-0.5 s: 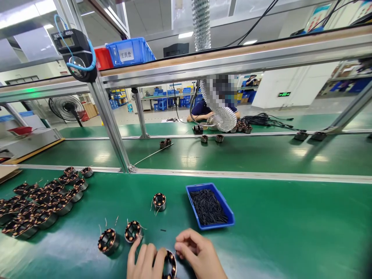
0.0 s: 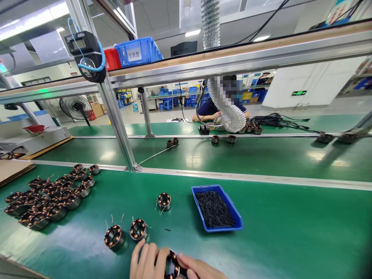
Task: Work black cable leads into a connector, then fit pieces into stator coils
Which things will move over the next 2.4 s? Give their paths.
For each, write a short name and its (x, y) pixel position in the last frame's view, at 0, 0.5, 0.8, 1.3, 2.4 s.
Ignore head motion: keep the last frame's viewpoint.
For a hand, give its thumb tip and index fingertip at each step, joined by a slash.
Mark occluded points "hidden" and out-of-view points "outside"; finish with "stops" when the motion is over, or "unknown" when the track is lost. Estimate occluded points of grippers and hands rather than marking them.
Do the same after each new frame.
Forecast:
copper-wound stator coil: (164, 201) (164, 201) (164, 201) (163, 209) (163, 209)
small black sleeve piece: (168, 229) (169, 219) (169, 213) (170, 203) (167, 204)

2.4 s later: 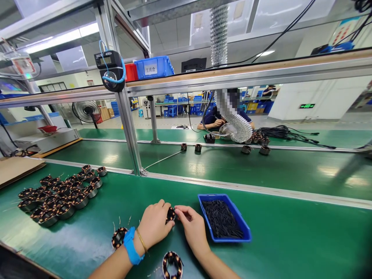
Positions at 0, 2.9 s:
right hand: (176, 208)/(174, 209) (226, 209)/(220, 212)

